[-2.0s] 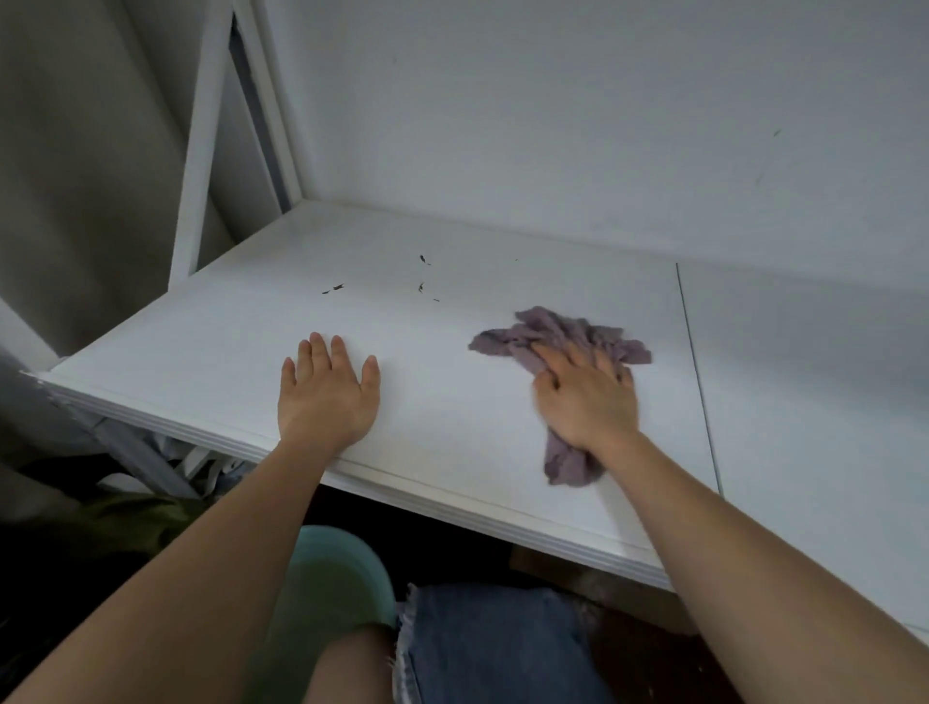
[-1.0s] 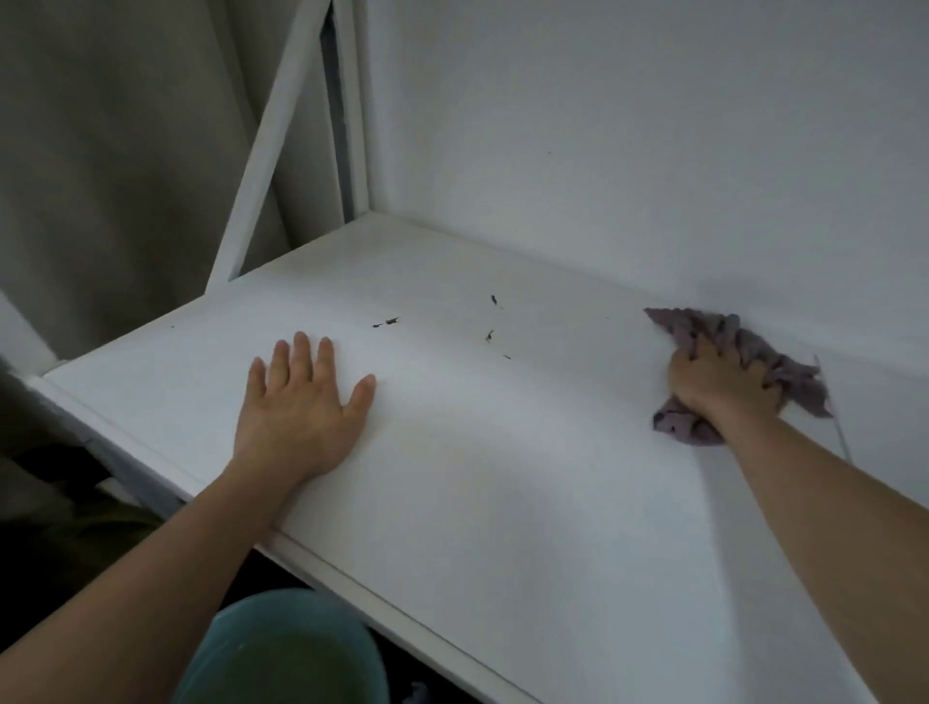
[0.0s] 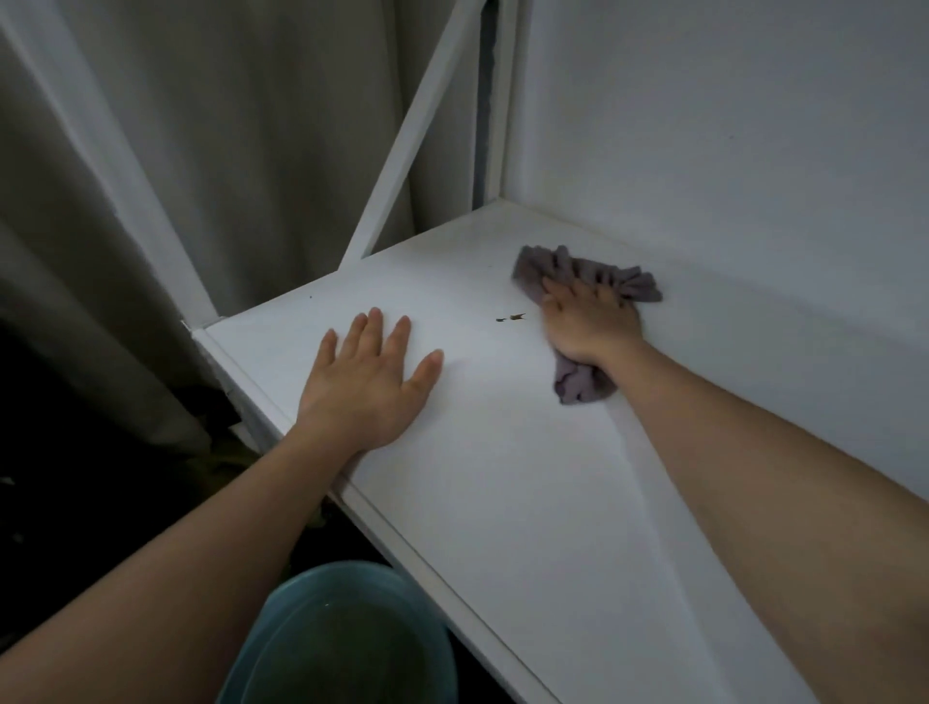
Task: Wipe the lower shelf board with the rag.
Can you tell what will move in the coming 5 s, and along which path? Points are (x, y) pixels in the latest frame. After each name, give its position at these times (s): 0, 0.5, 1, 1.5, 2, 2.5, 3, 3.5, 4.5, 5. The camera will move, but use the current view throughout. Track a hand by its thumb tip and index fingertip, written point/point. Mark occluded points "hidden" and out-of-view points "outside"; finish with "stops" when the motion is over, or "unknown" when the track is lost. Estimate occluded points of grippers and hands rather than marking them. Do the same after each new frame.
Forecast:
purple rag: (584, 305) (775, 358) (516, 388) (558, 324) (651, 311) (505, 305) (494, 248) (540, 233) (626, 333) (546, 327)
left hand: (435, 354)/(407, 311) (431, 349)/(404, 310) (350, 345)/(357, 339) (343, 355)/(311, 325) (349, 327)/(353, 313) (354, 309)/(360, 285) (351, 306)/(359, 311) (350, 309)/(342, 306) (392, 351)/(366, 320) (390, 358)/(358, 340)
right hand: (556, 295)/(552, 273) (740, 340)/(746, 320) (481, 381)/(471, 337) (522, 316)/(518, 285) (623, 294)/(632, 271) (492, 297)/(483, 270) (461, 237)/(465, 216) (507, 225)/(522, 206) (655, 303)/(629, 264) (523, 321)/(522, 286)

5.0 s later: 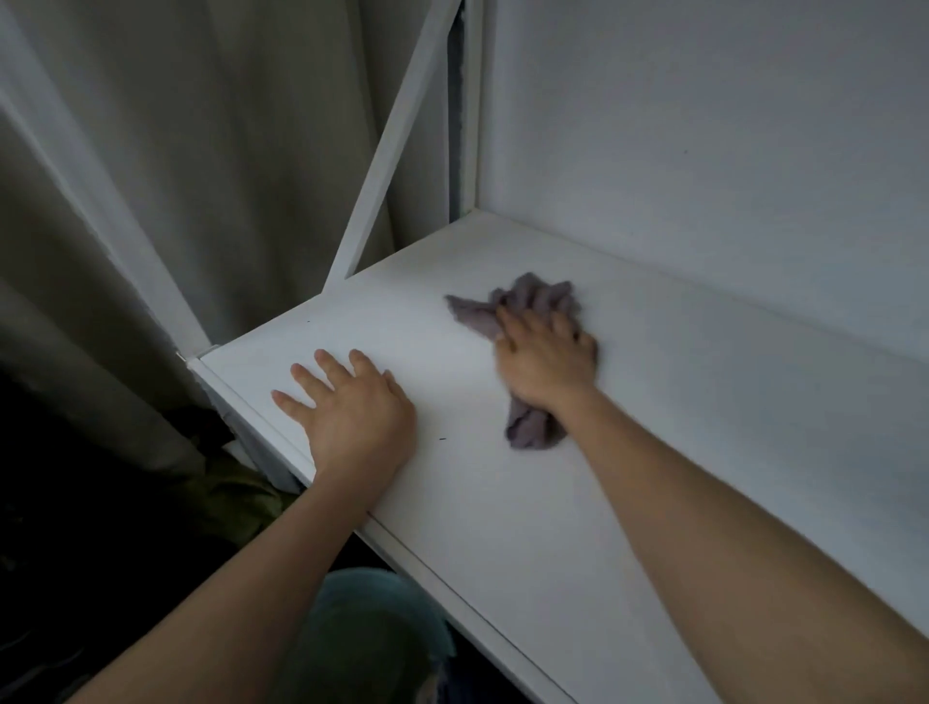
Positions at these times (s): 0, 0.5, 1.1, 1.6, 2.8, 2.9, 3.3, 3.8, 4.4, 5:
purple rag: (525, 337) (619, 305) (570, 314) (412, 382) (502, 401) (605, 356) (650, 388) (664, 400) (471, 326) (546, 551)
left hand: (382, 377)/(350, 360) (337, 373)/(340, 348) (303, 385)/(313, 365) (279, 402)/(267, 362) (302, 374)/(301, 336) (354, 368)/(344, 329) (371, 377)/(354, 343) (368, 422)/(359, 386) (367, 442)/(367, 405) (357, 466)/(352, 424)
right hand: (504, 333)/(501, 299) (591, 289)/(594, 266) (576, 307)/(549, 274) (425, 367)/(384, 349) (538, 365)/(484, 361) (655, 338)/(594, 302) (633, 377)/(631, 328) (694, 382)/(669, 336) (434, 316)/(444, 276) (554, 519)/(483, 520)

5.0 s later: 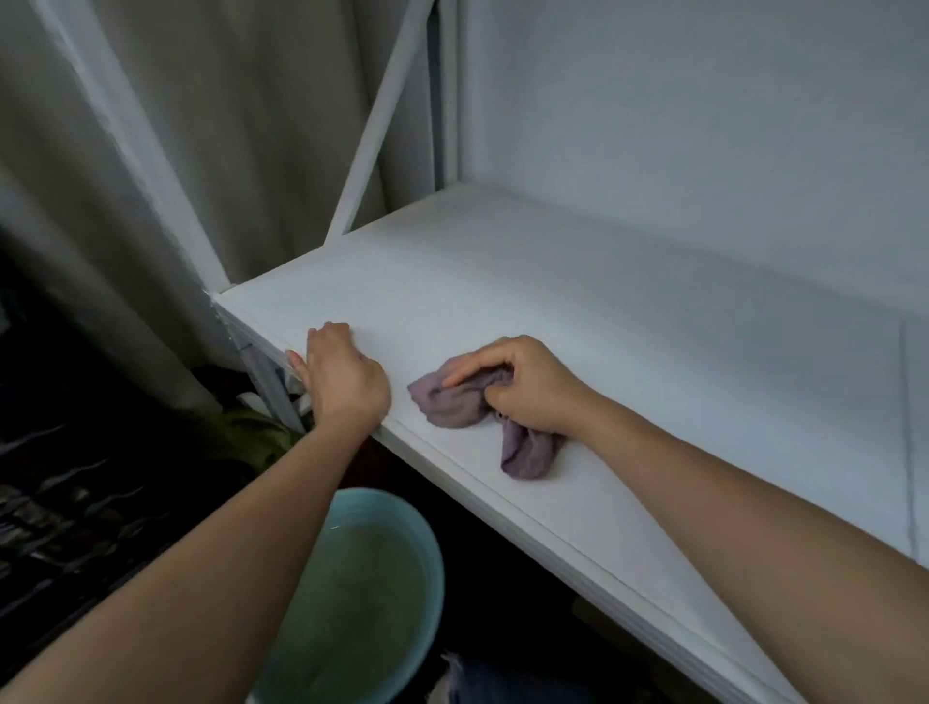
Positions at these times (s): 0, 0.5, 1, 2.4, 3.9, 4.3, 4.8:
purple rag: (491, 411) (636, 392) (735, 419) (653, 541) (766, 538) (843, 451) outside
left hand: (348, 362)/(346, 335) (419, 388)/(414, 364) (417, 400)/(415, 367) (446, 394)/(457, 373) (486, 414)/(479, 390) (611, 431)/(588, 404) (601, 424)/(599, 415)
right hand: (499, 392)/(441, 384) (609, 381)/(592, 350) (721, 407)/(737, 366) (697, 500)/(637, 480) (781, 464)/(750, 424) (802, 450)/(773, 411) (883, 571)/(856, 490)

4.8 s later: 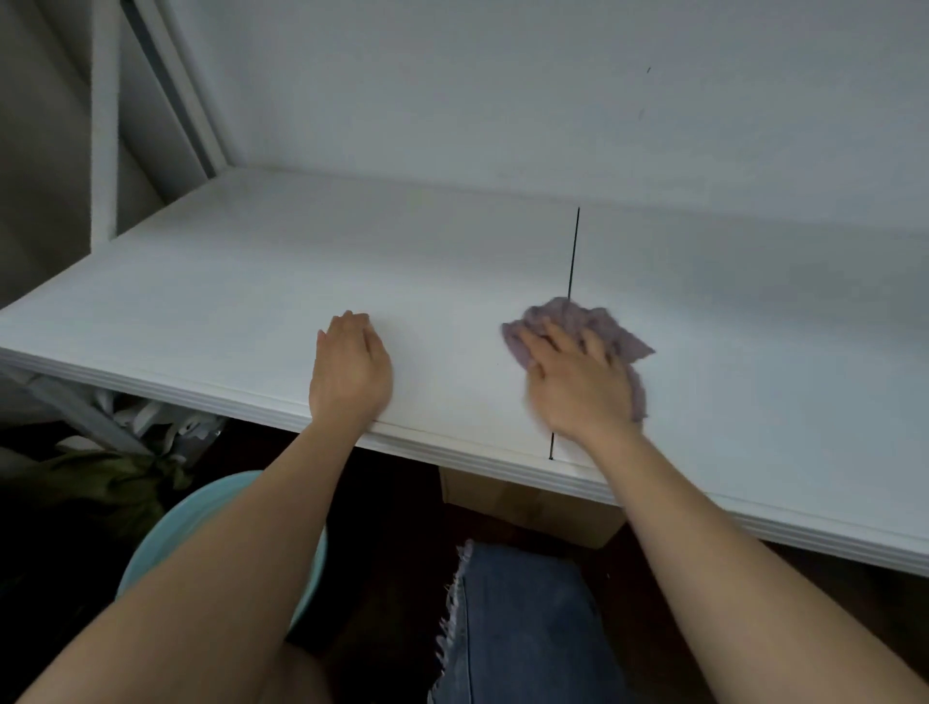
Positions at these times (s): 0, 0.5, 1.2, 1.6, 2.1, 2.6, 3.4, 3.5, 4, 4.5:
purple rag: (578, 348) (587, 356) (448, 327) (439, 287) (367, 368) (433, 263) (210, 302) (203, 323) (299, 369) (544, 327)
left hand: (357, 328)/(366, 324) (303, 358)/(287, 343) (239, 362)/(219, 362) (225, 358)/(166, 341) (144, 353)/(115, 334) (146, 350)/(91, 336) (131, 353)/(72, 335) (121, 358)/(72, 364) (156, 357)/(129, 370) (411, 323)/(392, 301)
right hand: (536, 356)/(523, 316) (557, 373)/(545, 341) (416, 347)/(397, 322) (382, 303)/(358, 277) (324, 372)/(279, 376) (368, 263)/(365, 242) (154, 308)/(112, 306) (146, 331)/(110, 326) (274, 412)/(242, 411) (527, 335)/(511, 315)

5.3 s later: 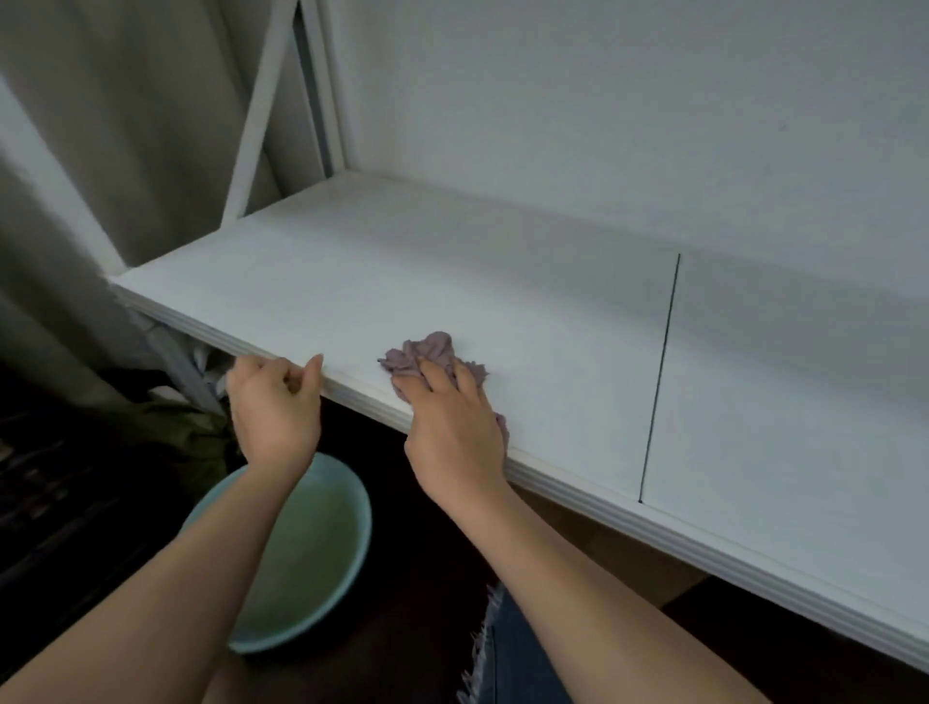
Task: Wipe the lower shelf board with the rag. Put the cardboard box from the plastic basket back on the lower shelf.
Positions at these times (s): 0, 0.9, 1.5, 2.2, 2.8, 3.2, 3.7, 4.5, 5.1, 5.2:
purple rag: (438, 377) (306, 511) (297, 539) stops
left hand: (309, 353)/(303, 395) (145, 573)/(154, 555) (96, 577)/(119, 580) outside unknown
right hand: (427, 414)/(397, 369) (276, 463)/(246, 459) (242, 465)/(213, 459) outside outside outside outside outside outside outside

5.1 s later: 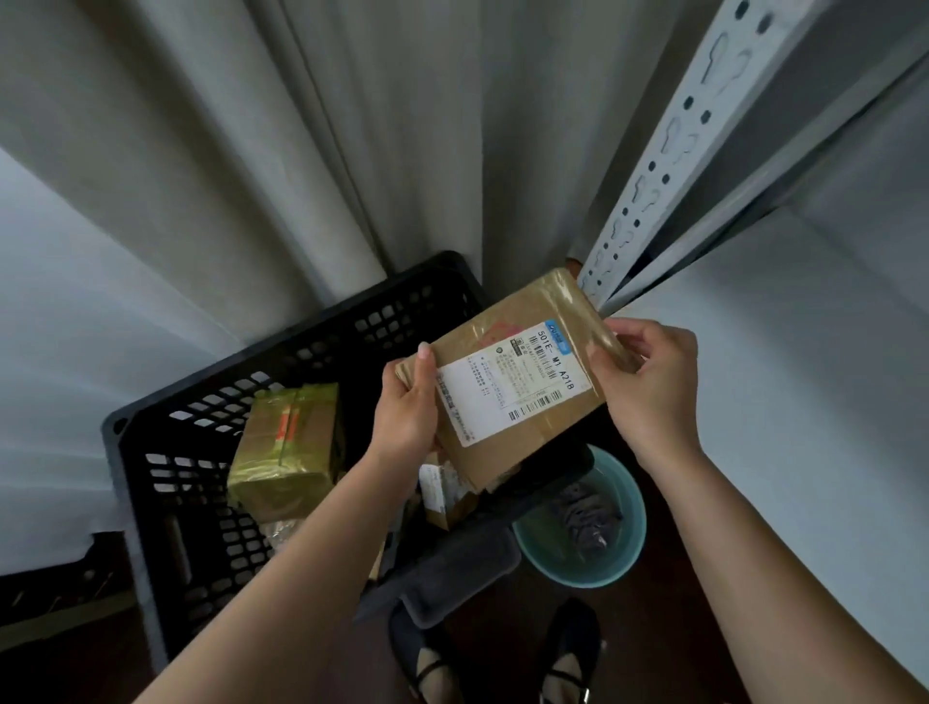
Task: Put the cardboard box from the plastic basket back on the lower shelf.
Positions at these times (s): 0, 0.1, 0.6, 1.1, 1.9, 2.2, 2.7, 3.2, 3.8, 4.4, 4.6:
brown cardboard box with white and blue label: (511, 377) (529, 388) (573, 391) (743, 369) (696, 340) (691, 331) (694, 339) stops
cardboard box wrapped in yellow tape: (287, 450) (287, 450) (287, 450) (287, 450) (287, 450) (287, 450) (287, 450) (287, 450) (293, 445) (328, 384) (389, 371)
left hand: (431, 335)/(431, 361) (443, 354)/(443, 376) (497, 349)/(490, 368) (701, 399)/(662, 381) (698, 407)/(654, 371) (692, 398)/(652, 363) (586, 382)/(597, 359) (326, 442)/(270, 433) (331, 469)/(241, 427) (356, 437)/(274, 380) (389, 413)/(329, 384)
right hand: (593, 342)/(605, 321) (605, 352)/(616, 323) (626, 408)/(688, 378) (776, 388)/(803, 394) (719, 369)/(739, 353) (716, 362)/(739, 346) (691, 373)/(705, 348) (408, 427)/(395, 412) (358, 470)/(346, 470) (433, 417)/(428, 409) (471, 390)/(471, 379)

